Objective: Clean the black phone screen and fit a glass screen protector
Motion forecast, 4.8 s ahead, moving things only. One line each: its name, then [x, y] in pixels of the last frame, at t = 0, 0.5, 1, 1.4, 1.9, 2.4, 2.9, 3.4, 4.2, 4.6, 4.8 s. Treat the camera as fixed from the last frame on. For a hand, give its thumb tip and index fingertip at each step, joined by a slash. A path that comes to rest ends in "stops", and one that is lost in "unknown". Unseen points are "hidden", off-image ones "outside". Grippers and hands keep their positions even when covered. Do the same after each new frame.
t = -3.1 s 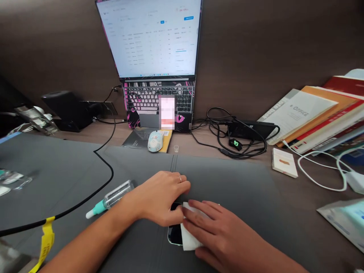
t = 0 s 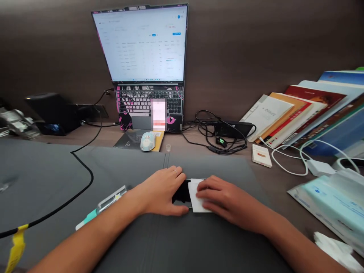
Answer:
white folded tissue: [200, 196] [205, 193] [205, 185] [206, 186] [210, 197] [203, 205] [206, 205] [208, 204] [213, 202] [185, 198] [200, 202]
black smartphone: [192, 193] [194, 193] [196, 193] [196, 193] [194, 196] [190, 200] [191, 201] [190, 203] [191, 199] stops
left hand: [186, 209]/[182, 188] [186, 209]/[181, 188] [190, 209]/[184, 188] [190, 209]/[184, 189] [187, 212]/[181, 191] [185, 217]/[181, 194] [184, 218]/[180, 195] [186, 223]/[180, 198] [218, 271]/[218, 209] [203, 222]/[191, 212] [212, 248]/[206, 215]
right hand: [205, 204]/[198, 201] [208, 192]/[209, 199] [204, 184]/[202, 191] [207, 185]/[202, 189] [210, 193]/[210, 201] [211, 199]/[202, 207] [212, 198]/[202, 204] [211, 195]/[205, 203] [222, 175]/[209, 174] stops

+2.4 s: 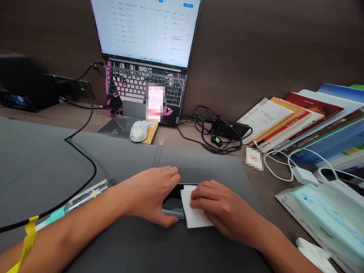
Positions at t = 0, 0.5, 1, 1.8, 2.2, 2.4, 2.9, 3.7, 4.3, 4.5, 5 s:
white folded tissue: [196, 207] [199, 206] [201, 205] [207, 204] [176, 197] [192, 202] [193, 210] [179, 209] [187, 201] [178, 194] [180, 194]
black smartphone: [183, 202] [184, 204] [183, 205] [187, 204] [187, 204] [187, 204] [187, 204] [197, 207] [206, 203] [203, 198] [212, 198]
left hand: [174, 218]/[172, 193] [173, 220]/[171, 194] [175, 225]/[171, 197] outside/[211, 212] [194, 225]/[181, 214] [202, 255]/[197, 217] [202, 253]/[194, 221] [193, 229]/[184, 216] [180, 210]/[182, 214] [175, 201]/[175, 205] [180, 197]/[176, 205]
right hand: [205, 201]/[194, 208] [206, 200]/[195, 205] [205, 196]/[197, 204] [219, 176]/[205, 173] [217, 176]/[204, 173] [216, 176]/[204, 174] [212, 179]/[198, 174] [203, 219]/[184, 190] [205, 222]/[192, 182] [206, 215]/[195, 178] [222, 191]/[199, 180]

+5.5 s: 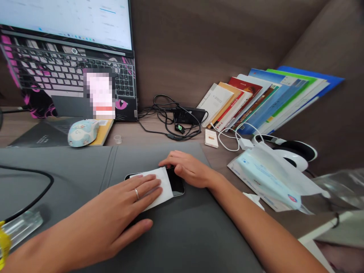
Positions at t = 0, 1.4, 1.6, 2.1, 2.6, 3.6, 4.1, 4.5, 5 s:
white folded tissue: [154, 188] [144, 196] [148, 188] [152, 194] [156, 204] [150, 201] [138, 205] [157, 193] [151, 209]
left hand: [150, 220]/[165, 192] [149, 206]/[145, 211] [150, 206]/[151, 203] [151, 209]/[157, 195] [154, 208]/[162, 193] [151, 205]/[153, 205] [138, 196]/[139, 205] [145, 208]/[167, 196] [143, 211]/[162, 198]

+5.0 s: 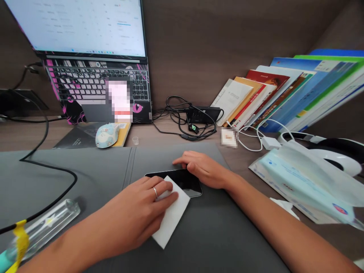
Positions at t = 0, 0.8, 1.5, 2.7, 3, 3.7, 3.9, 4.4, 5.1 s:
white folded tissue: [169, 210] [171, 226] [174, 225] [157, 197] [158, 197] [158, 203] [160, 203] [160, 194] [160, 190]
left hand: [161, 211]/[179, 200] [159, 217]/[177, 208] [161, 212]/[168, 207] [146, 190]/[141, 197] [145, 188]/[142, 196] [143, 197]/[144, 196] [145, 197]/[146, 197] [146, 190]/[149, 185] [144, 187]/[152, 178]

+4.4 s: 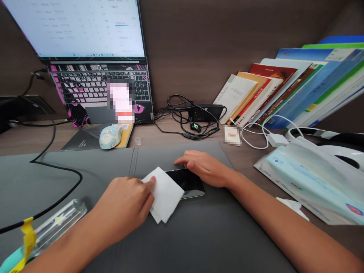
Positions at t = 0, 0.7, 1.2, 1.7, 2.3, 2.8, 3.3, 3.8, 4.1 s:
white folded tissue: [163, 194] [163, 190] [168, 202] [170, 198] [170, 196] [170, 196] [171, 196] [170, 194] [171, 197]
left hand: [149, 190]/[152, 186] [147, 187]/[155, 178] [149, 191]/[157, 186] [166, 195]/[162, 188] [165, 194]/[172, 183] [165, 195]/[172, 182] [165, 195]/[173, 182] [158, 199]/[179, 186] [160, 203]/[180, 195]
right hand: [189, 164]/[175, 166] [188, 164]/[175, 167] [178, 188]/[175, 168] [181, 198]/[173, 169] [180, 199]/[170, 163] [180, 197]/[171, 167] [180, 194]/[171, 166] [180, 181]/[171, 165] [181, 175]/[172, 166]

